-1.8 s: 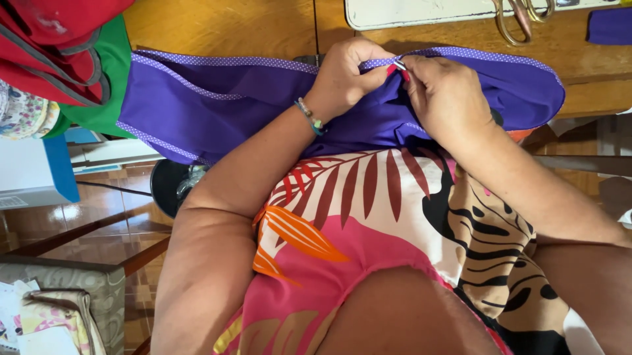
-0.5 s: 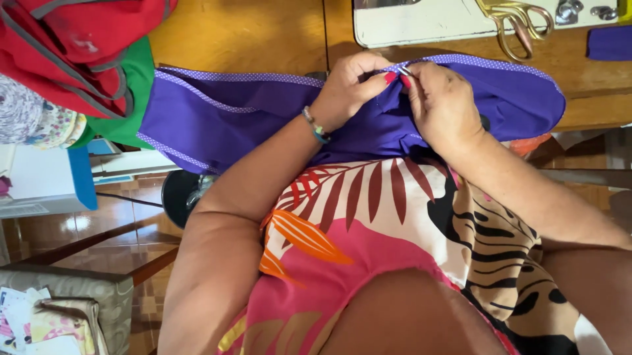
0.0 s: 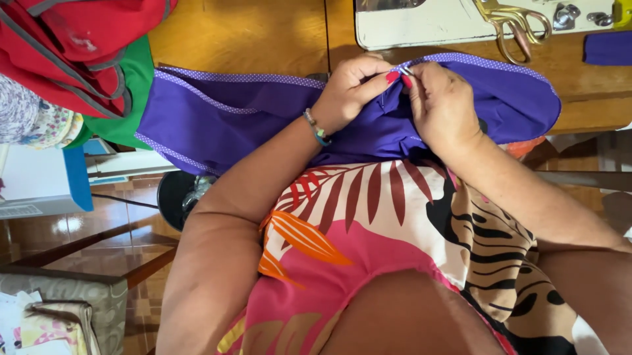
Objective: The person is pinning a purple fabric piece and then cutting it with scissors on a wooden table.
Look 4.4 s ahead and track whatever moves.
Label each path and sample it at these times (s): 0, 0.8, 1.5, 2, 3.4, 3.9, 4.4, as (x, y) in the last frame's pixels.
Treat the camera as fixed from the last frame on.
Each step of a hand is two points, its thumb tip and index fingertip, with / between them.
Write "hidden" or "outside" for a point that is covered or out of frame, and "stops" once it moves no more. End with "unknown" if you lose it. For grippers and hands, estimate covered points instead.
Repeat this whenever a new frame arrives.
black-handled thread snips: (409, 73) (413, 76) (411, 78) (430, 56) (418, 78) (413, 77) (413, 75)
right hand: (409, 74)/(412, 75) (410, 79)/(414, 74) (409, 78)/(411, 82) (426, 61)/(430, 62) (411, 79)/(409, 78) stops

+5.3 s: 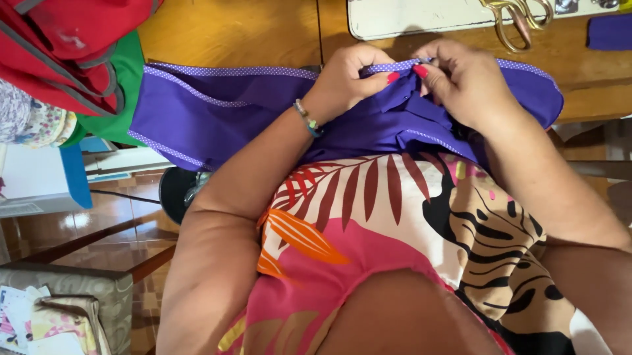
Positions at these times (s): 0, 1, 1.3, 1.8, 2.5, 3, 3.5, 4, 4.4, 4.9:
black-handled thread snips: (431, 62) (397, 61) (394, 61) (393, 61) (395, 58) (395, 57) (395, 56) (393, 60) stops
left hand: (390, 78)/(395, 75) (374, 67)/(383, 60) (375, 68)/(383, 63) (375, 69)/(380, 70) (379, 68)/(384, 71) (380, 65)/(366, 82) (376, 57)/(353, 78) (378, 61)/(354, 81) (377, 64)/(357, 84) (375, 66)/(373, 85)
right hand: (420, 71)/(417, 58) (397, 64)/(400, 69) (394, 63)/(394, 68) (390, 61)/(392, 61) (390, 62)/(397, 61) (392, 59)/(399, 58) (391, 59)/(398, 56) (388, 63)/(397, 62) stops

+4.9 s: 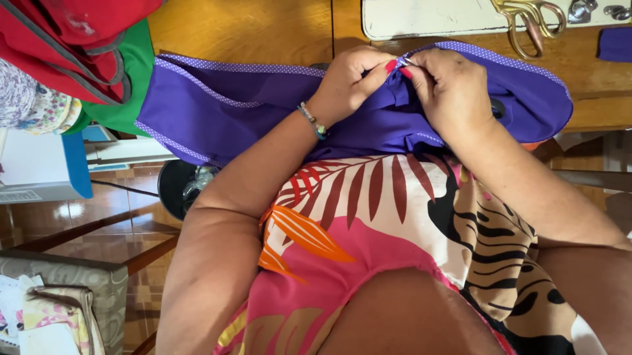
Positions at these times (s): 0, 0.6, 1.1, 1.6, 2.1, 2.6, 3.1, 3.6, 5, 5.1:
black-handled thread snips: (410, 62) (412, 63) (452, 37) (425, 67) (421, 66) (419, 67) (422, 62) (422, 61) (432, 53) (424, 61)
left hand: (392, 65)/(387, 84) (395, 68)/(406, 76) (396, 66)/(391, 81) (395, 72)/(408, 68) (399, 72)/(410, 69) (399, 72)/(392, 85) (400, 67)/(395, 81) (397, 69)/(407, 58) (399, 70)/(393, 82) (398, 70)/(406, 70)
right hand: (405, 66)/(413, 63) (404, 68)/(414, 66) (443, 39)/(446, 47) (422, 71)/(419, 69) (418, 69)/(414, 67) (413, 68)/(415, 69) (417, 64)/(422, 68) (418, 66)/(420, 61) (425, 52)/(431, 59) (420, 62)/(423, 63)

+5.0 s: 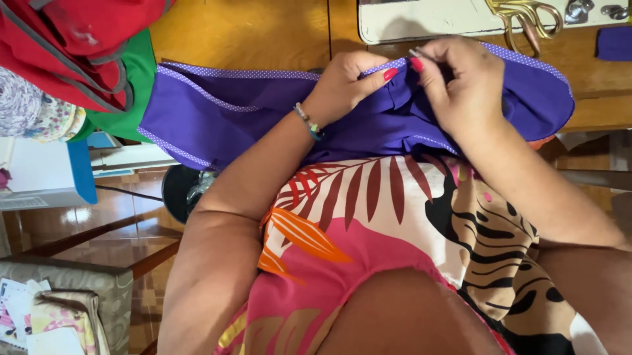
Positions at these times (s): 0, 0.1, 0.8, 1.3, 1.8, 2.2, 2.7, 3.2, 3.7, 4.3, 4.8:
purple fabric with polka-dot trim: (367, 126) (367, 125) (367, 128) (370, 132) (367, 129) (368, 128) (371, 128) (366, 117) (408, 119) (332, 107) (394, 127)
black-handled thread snips: (425, 55) (417, 63) (413, 71) (411, 67) (429, 59) (451, 66) (451, 66) (472, 52) (483, 41) (529, 91) hidden
left hand: (393, 72)/(387, 84) (392, 72)/(400, 72) (393, 75)/(405, 67) (396, 83)/(383, 96) (389, 75)/(399, 73) (391, 73)/(390, 87) (392, 77)/(391, 85) (375, 63)/(372, 65) (406, 91)/(411, 80) (420, 80)/(431, 98) (434, 69)/(443, 75)
right hand: (418, 54)/(424, 61) (413, 64)/(416, 65) (411, 72)/(410, 71) (408, 68)/(412, 69) (429, 61)/(430, 62) (435, 74)/(443, 32) (431, 77)/(434, 48) (444, 56)/(452, 56) (454, 41)/(457, 33) (435, 93)/(437, 91) (570, 80)/(597, 25)

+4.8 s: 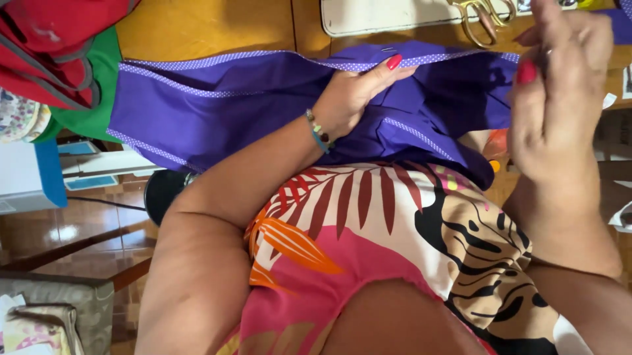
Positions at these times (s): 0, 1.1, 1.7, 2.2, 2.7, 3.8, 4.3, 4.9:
purple fabric with polka-dot trim: (365, 123) (368, 117) (369, 115) (366, 113) (357, 112) (359, 118) (353, 100) (356, 100)
black-handled thread snips: hidden (416, 55) (415, 53) (417, 46) (432, 41) (449, 46) outside outside
left hand: (399, 63)/(411, 70) (401, 52)/(368, 82) (396, 52)/(408, 56) (393, 48)/(407, 53) (379, 35)/(403, 52) (375, 50)/(393, 65) outside/(378, 31) outside/(360, 30)
right hand: (522, 64)/(538, 4) (417, 62)/(416, 54) (416, 57)/(412, 52) (415, 50)/(413, 61) (428, 49)/(423, 37) (446, 51)/(440, 41) outside outside

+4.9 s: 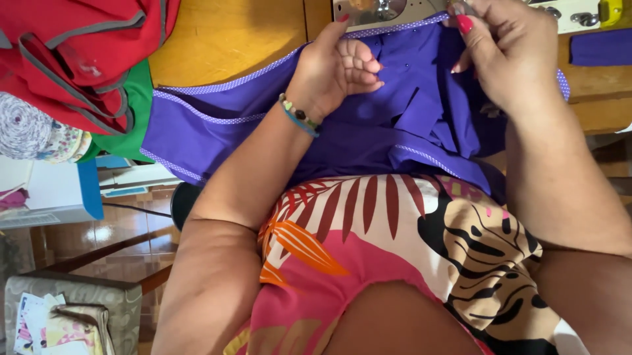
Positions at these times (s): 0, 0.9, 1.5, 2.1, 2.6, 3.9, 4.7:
purple fabric with polka-dot trim: (367, 123) (373, 134) (368, 133) (367, 133) (368, 134) (378, 137) (379, 138)
black-handled thread snips: (462, 10) (468, 37) (409, 71) (412, 71) (409, 73) (409, 75) (413, 77)
left hand: (345, 21)/(370, 58) (389, 64)/(402, 68) (393, 75)/(400, 76) (392, 73)/(355, 100) (396, 75)/(353, 102) (376, 108)/(398, 78) (375, 111)/(398, 79)
right hand: (459, 11)/(452, 26) (467, 39)/(459, 37) (408, 76)/(404, 76) (409, 77)/(406, 74) (410, 78)/(407, 73) (413, 77)/(405, 76) (413, 78)/(409, 88)

